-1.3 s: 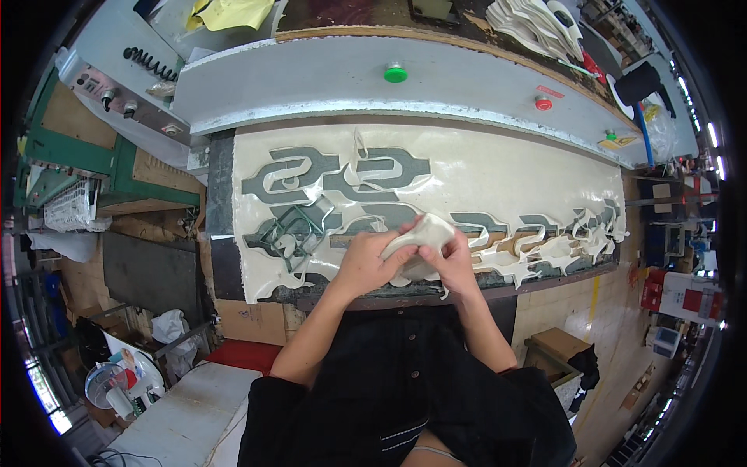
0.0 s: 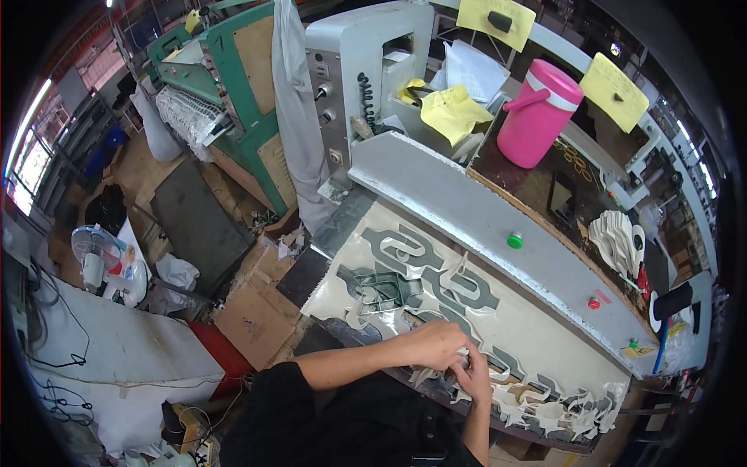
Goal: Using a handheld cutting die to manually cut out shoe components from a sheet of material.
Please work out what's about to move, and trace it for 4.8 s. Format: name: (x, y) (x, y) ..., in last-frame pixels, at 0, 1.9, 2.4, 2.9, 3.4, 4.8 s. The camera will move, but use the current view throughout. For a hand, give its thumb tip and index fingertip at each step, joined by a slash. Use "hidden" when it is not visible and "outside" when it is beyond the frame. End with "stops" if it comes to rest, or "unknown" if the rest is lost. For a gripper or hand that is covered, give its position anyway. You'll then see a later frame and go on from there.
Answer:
bundle of cream cut pieces: (460, 355) (676, 281) (622, 230) (636, 227) (639, 236) (639, 236)
left hand: (455, 361)/(457, 348) (685, 261)/(673, 259) (619, 208)/(608, 211) (623, 232)/(632, 210) (611, 245)/(624, 218) (417, 296)/(415, 276)
right hand: (445, 364)/(455, 343) (619, 266)/(617, 234) (597, 268)/(616, 237) (633, 253)/(647, 238) (623, 272)/(638, 254) (459, 394)/(471, 399)

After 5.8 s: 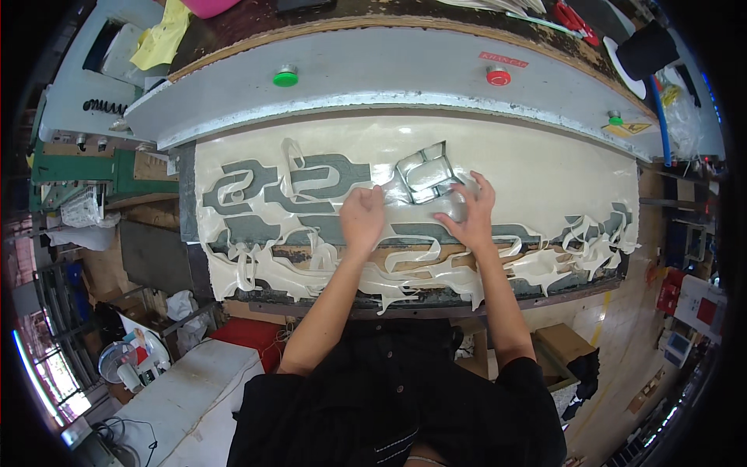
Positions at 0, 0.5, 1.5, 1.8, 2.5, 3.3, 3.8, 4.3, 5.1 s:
green metal cutting die: (423, 176) (414, 183) (411, 191) (411, 189) (408, 190) stops
left hand: (379, 191)/(373, 195) (382, 211)/(367, 185) (378, 219)/(368, 194) (375, 217)/(364, 193) (377, 218)/(363, 193) (379, 225)/(363, 198) (375, 223)/(356, 196) stops
right hand: (439, 210)/(456, 182) (432, 206)/(441, 201) (437, 217)/(444, 211) (438, 215)/(440, 209) (433, 216)/(439, 211) (434, 220)/(438, 215) (433, 219)/(433, 214) (436, 224)/(433, 218) (438, 227)/(435, 223)

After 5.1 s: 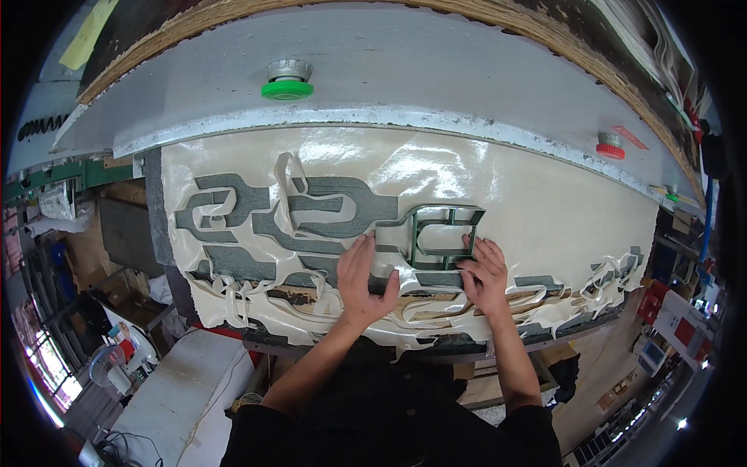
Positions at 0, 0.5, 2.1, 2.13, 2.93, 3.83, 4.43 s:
green metal cutting die: (434, 237) (431, 233) hidden hidden hidden (433, 219) (433, 224)
sliding press table with cream sheet: (414, 251) (414, 251) (451, 268) (452, 268) (450, 274) (447, 250) (447, 250)
cream U-shaped cut pieces: hidden hidden hidden hidden hidden (434, 215) (432, 234)
left hand: (394, 272)/(371, 238) (390, 269)/(369, 234) (309, 266)/(294, 259) (325, 283)/(310, 272) (361, 321)/(351, 308) (456, 261)/(456, 241) (444, 261)/(439, 239)
right hand: (463, 267)/(461, 264) (460, 264)/(459, 260) (409, 333)/(422, 323) (409, 333)/(422, 323) (409, 322)/(422, 309) (482, 227)/(486, 225) (475, 228)/(481, 225)

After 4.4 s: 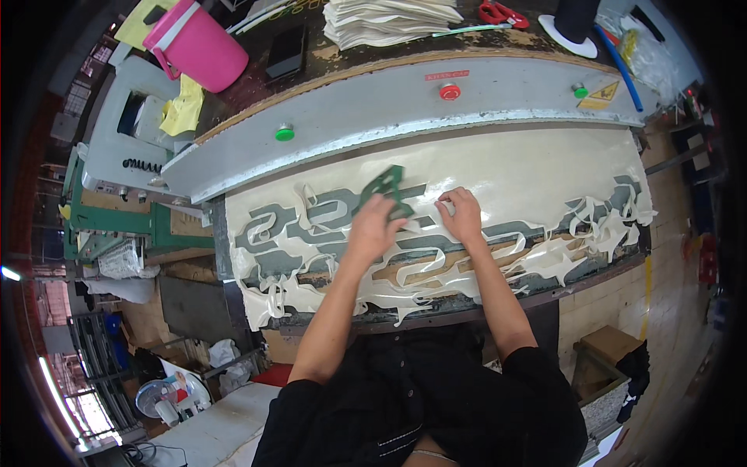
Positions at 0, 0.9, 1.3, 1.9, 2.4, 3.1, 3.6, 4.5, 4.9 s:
green metal cutting die: (385, 195) (389, 233) (412, 187) stops
cream U-shaped cut pieces: (395, 207) (381, 221) hidden hidden hidden hidden hidden hidden hidden
left hand: (403, 221)/(395, 206) (340, 219)/(357, 209) (392, 179)/(392, 177) (401, 217)/(394, 205) (403, 222)/(397, 210) (401, 228)/(394, 212) (400, 226)/(394, 209) (403, 229)/(385, 210) (402, 228)/(392, 212)
right hand: (440, 203)/(444, 199) (415, 246)/(411, 226) (436, 189)/(446, 187) (450, 194)/(449, 168) (458, 197)/(456, 172) stops

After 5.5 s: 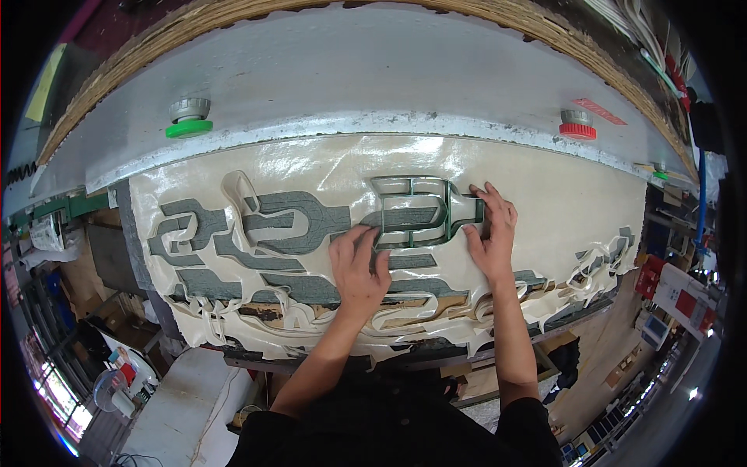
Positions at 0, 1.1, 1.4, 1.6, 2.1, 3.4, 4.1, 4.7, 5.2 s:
green metal cutting die: (425, 212) (423, 211) (422, 207) (422, 208) (432, 223) hidden (417, 200) (261, 309) (327, 380)
sliding press table with cream sheet: (399, 253) (399, 253) (399, 253) (399, 253) (418, 240) (410, 204) (412, 210) stops
cream U-shaped cut pieces: hidden hidden hidden hidden hidden hidden hidden (274, 269) (343, 342)
left hand: (384, 251)/(375, 230) (385, 238)/(373, 221) (384, 236)/(371, 219) (384, 236)/(371, 219) (291, 229)/(256, 203) (333, 337)/(320, 327) (467, 208)/(465, 180) (291, 326)/(231, 279) (320, 359)/(321, 338)
right hand: (466, 224)/(477, 192) (458, 215)/(473, 185) (457, 214)/(472, 183) (458, 213)/(473, 182) (408, 322)/(415, 306) (391, 337)/(405, 324) (481, 207)/(480, 204) (450, 232)/(452, 227) (326, 373)/(329, 341)

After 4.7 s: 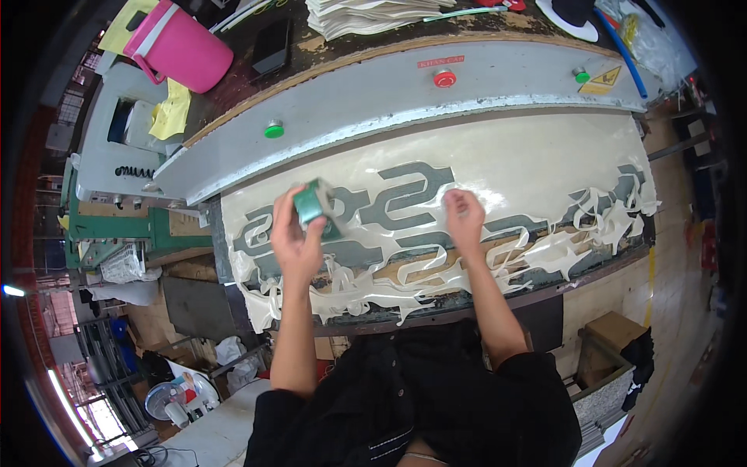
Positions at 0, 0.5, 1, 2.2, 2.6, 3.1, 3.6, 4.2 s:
green metal cutting die: (316, 210) (360, 298) (304, 300) (253, 315) (387, 265) (482, 183) (481, 185) (486, 191)
cream U-shaped cut pieces: (326, 201) (376, 276) (355, 287) (294, 227) (294, 227) hidden hidden hidden
left hand: (330, 214)/(303, 185) (357, 283)/(358, 268) (289, 288)/(299, 277) (227, 304)/(224, 305) (335, 249)/(342, 250) (447, 203)/(440, 208) (456, 211)/(442, 199) (459, 220)/(444, 202)
right hand: (446, 197)/(448, 194) (359, 289)/(363, 266) (369, 276)/(374, 275) (329, 228)/(330, 210) (423, 313)/(432, 271) (505, 213)/(506, 193) (509, 204)/(506, 201) (517, 213)/(511, 211)

